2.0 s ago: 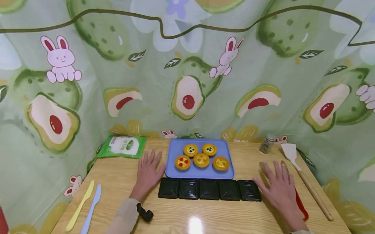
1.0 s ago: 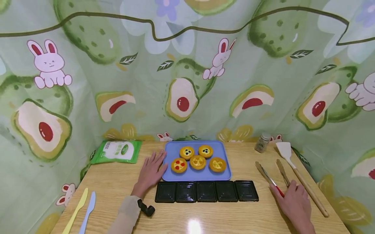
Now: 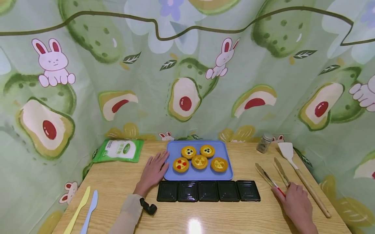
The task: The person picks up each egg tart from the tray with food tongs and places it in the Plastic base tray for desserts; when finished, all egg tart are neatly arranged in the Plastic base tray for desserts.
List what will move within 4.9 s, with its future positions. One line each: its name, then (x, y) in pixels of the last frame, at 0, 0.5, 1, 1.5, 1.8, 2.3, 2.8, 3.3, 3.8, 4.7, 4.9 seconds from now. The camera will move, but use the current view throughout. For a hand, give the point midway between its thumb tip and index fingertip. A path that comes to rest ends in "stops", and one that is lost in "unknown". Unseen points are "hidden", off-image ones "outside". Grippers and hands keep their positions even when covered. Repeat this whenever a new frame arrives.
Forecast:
metal food tongs with red handles: (282, 186) (278, 181) (265, 180) (241, 180) (238, 179) (236, 178) (236, 178) (236, 177) (234, 175) (195, 187) (190, 189)
egg tart with yellow fruit pieces: (219, 165) (219, 165) (219, 165) (219, 165) (219, 165) (219, 165) (219, 165) (220, 164) (217, 161) (177, 179) (170, 184)
right hand: (280, 187) (276, 180) (260, 179) (240, 178) (236, 177) (235, 175) (234, 176) (235, 177) (234, 176) (197, 186) (190, 188)

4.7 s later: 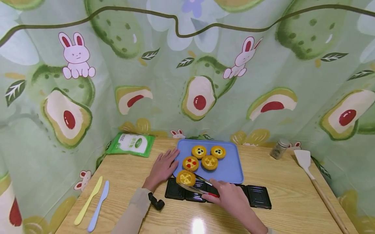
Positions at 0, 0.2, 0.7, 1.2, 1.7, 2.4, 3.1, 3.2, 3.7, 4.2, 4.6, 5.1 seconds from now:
metal food tongs with red handles: (206, 189) (201, 190) (197, 192) (197, 193) (200, 189) (209, 181) (219, 171) (221, 170) (227, 169) (227, 169) (227, 171) (227, 173)
egg tart with yellow fruit pieces: (186, 178) (179, 182) (176, 185) stops
right hand: (206, 187) (200, 188) (196, 190) (196, 190) (199, 188) (207, 178) (218, 171) (219, 170) (225, 168) (227, 169) stops

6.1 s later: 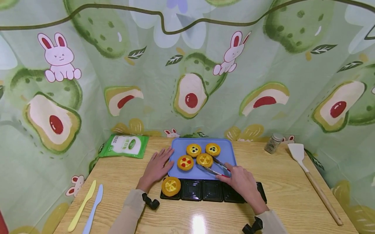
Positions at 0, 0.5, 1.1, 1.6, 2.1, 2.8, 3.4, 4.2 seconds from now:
metal food tongs with red handles: (221, 170) (222, 170) (223, 170) (224, 169) (225, 170) (218, 181) (216, 188) (215, 189)
egg tart with yellow fruit pieces: (204, 161) (204, 161) (206, 160) (205, 159) (205, 160) (195, 176) (192, 187) (191, 188)
right hand: (221, 170) (221, 172) (223, 172) (223, 172) (225, 174) (216, 183) (214, 188) (212, 189)

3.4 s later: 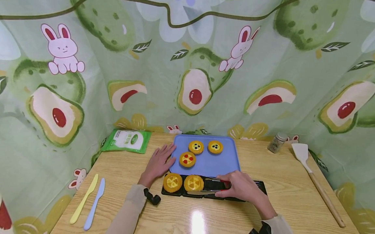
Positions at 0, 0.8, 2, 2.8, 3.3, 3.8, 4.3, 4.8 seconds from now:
metal food tongs with red handles: (218, 186) (217, 187) (218, 183) (219, 174) (217, 169) (208, 165) (204, 165) (204, 165)
right hand: (216, 186) (214, 187) (216, 183) (218, 172) (217, 169) (209, 165) (204, 164) (204, 166)

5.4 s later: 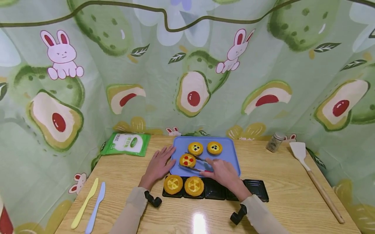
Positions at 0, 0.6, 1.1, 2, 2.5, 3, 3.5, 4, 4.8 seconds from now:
metal food tongs with red handles: (203, 166) (205, 166) (211, 165) (220, 170) (228, 178) (235, 181) (237, 188) stops
egg tart with red berries: (188, 161) (189, 162) (193, 159) (201, 162) (208, 168) (215, 175) (215, 185) stops
right hand: (204, 167) (205, 168) (211, 168) (219, 171) (230, 182) (235, 183) (237, 190) stops

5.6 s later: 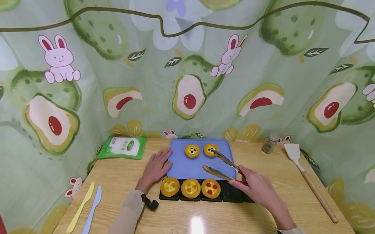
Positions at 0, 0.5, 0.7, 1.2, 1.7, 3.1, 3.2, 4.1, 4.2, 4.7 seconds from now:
metal food tongs with red handles: (233, 174) (231, 165) (231, 162) (227, 160) (225, 160) (226, 160) (226, 160) (236, 165) (237, 167) (243, 174)
egg tart with blueberries: (211, 151) (211, 151) (211, 151) (211, 151) (211, 151) (213, 150) (213, 150) (221, 153) (222, 153) (226, 160)
right hand: (233, 177) (230, 167) (231, 163) (226, 160) (224, 162) (226, 161) (226, 161) (235, 167) (236, 168) (241, 175)

